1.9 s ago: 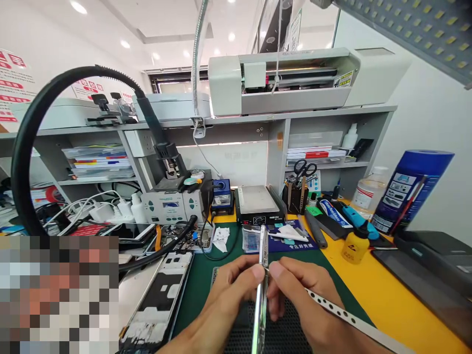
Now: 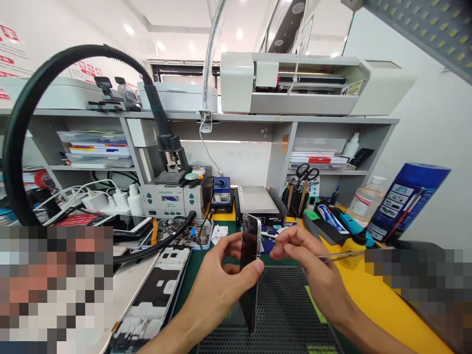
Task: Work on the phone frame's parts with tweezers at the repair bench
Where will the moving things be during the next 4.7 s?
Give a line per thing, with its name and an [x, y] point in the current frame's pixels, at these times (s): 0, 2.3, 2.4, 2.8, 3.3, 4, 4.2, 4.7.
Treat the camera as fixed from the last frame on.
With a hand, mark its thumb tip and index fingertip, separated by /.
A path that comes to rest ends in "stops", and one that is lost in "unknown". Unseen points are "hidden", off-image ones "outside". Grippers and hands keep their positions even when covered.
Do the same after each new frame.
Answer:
silver phone frame: [251, 273] hidden hidden [240, 249] [240, 253] [240, 274] [238, 273] [245, 277]
perforated steel tweezers: [326, 258] [292, 253] [293, 254] [291, 256] [286, 257] [301, 254] [297, 257] [314, 253]
right hand: [286, 240]/[282, 247] [261, 241]/[264, 260] [261, 241]/[264, 261] [260, 242]/[263, 261] [262, 246]/[276, 262] [277, 229]/[271, 256] [278, 231]/[271, 260] [287, 232]/[276, 249]

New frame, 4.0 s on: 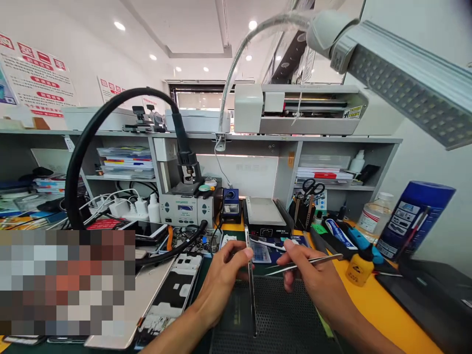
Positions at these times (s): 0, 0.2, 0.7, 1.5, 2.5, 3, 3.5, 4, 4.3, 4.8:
silver phone frame: [251, 279] [249, 279] [255, 283] [257, 283] [258, 283] [256, 284] [246, 266] [245, 266] [263, 288] [264, 290]
perforated steel tweezers: [305, 264] [302, 266] [317, 263] [319, 267] [320, 265] [314, 261] [305, 236] [308, 236] hidden hidden
left hand: [250, 248]/[254, 253] [248, 249]/[254, 253] [253, 253]/[259, 256] [260, 259]/[258, 253] [266, 271]/[263, 253] [261, 261]/[260, 257] [243, 242]/[247, 245] [242, 240]/[248, 249] [266, 265]/[267, 253] [280, 284]/[275, 256]
right hand: [284, 240]/[278, 266] [284, 242]/[279, 269] [293, 243]/[283, 258] [300, 246]/[288, 258] [302, 239]/[289, 258] [300, 237]/[288, 252] [292, 229]/[291, 233] [294, 230]/[302, 245] [271, 252]/[264, 235] [267, 273]/[257, 241]

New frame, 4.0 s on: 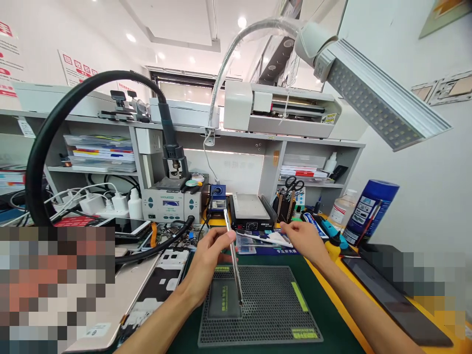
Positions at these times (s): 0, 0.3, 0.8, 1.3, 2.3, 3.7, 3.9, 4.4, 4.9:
silver phone frame: [234, 255] [251, 273] [252, 274] [252, 263] [247, 265] [248, 271] [249, 272] stops
left hand: [232, 231]/[236, 240] [254, 251]/[254, 243] [266, 267]/[261, 244] [260, 262]/[259, 245] [256, 254]/[256, 240] [259, 264]/[258, 240] stops
right hand: [278, 222]/[284, 235] [258, 241]/[251, 227] [255, 258]/[245, 232] [256, 250]/[246, 230] [246, 239]/[240, 227] [245, 250]/[240, 228] [247, 251]/[241, 229] [248, 245]/[241, 231] [249, 236]/[242, 231]

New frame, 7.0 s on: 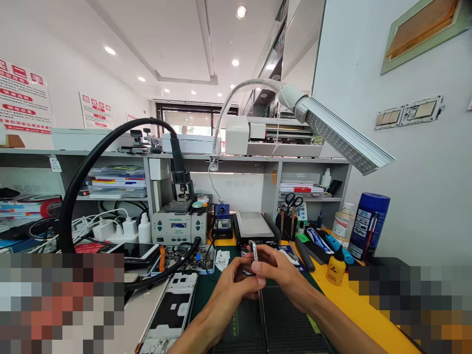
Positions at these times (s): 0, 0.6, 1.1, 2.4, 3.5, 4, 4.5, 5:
silver phone frame: [259, 291] [260, 292] [259, 290] [261, 290] [250, 284] [243, 277] [243, 275] [247, 273]
left hand: [264, 276]/[262, 263] [264, 281]/[260, 261] [268, 282]/[260, 261] [266, 274]/[261, 265] [248, 256]/[253, 255] [237, 249]/[244, 259] [236, 249]/[246, 257] [248, 261]/[247, 249]
right hand: [253, 265]/[246, 251] [254, 261]/[247, 250] [256, 274]/[247, 250] [254, 260]/[247, 252] [254, 265]/[244, 248] [241, 315]/[233, 260] [241, 311]/[233, 265] [243, 310]/[233, 260]

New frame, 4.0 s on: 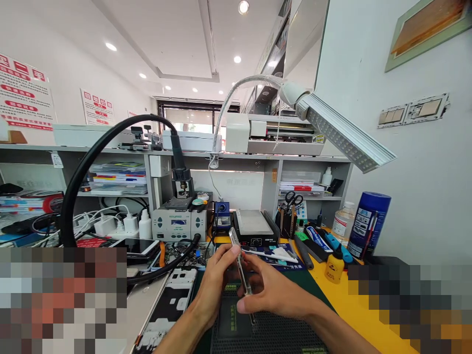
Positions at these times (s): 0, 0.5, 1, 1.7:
left hand: [236, 246]/[243, 256] [235, 245]/[245, 253] [246, 258]/[246, 246] [238, 250]/[245, 247]

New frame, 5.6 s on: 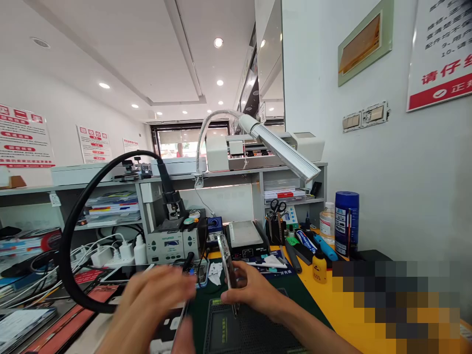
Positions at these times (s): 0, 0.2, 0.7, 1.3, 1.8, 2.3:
silver phone frame: [229, 272] [228, 275] [223, 283] [221, 288] [221, 290] [224, 285]
left hand: [185, 283]/[182, 265] [214, 256]/[211, 240] [220, 268]/[216, 243] [213, 264]/[209, 246] [212, 261]/[207, 247] [220, 269]/[211, 247]
right hand: [221, 301]/[223, 270] [221, 300]/[221, 269] [218, 315]/[217, 276] [215, 325]/[214, 281] [215, 332]/[214, 282] [219, 324]/[215, 283]

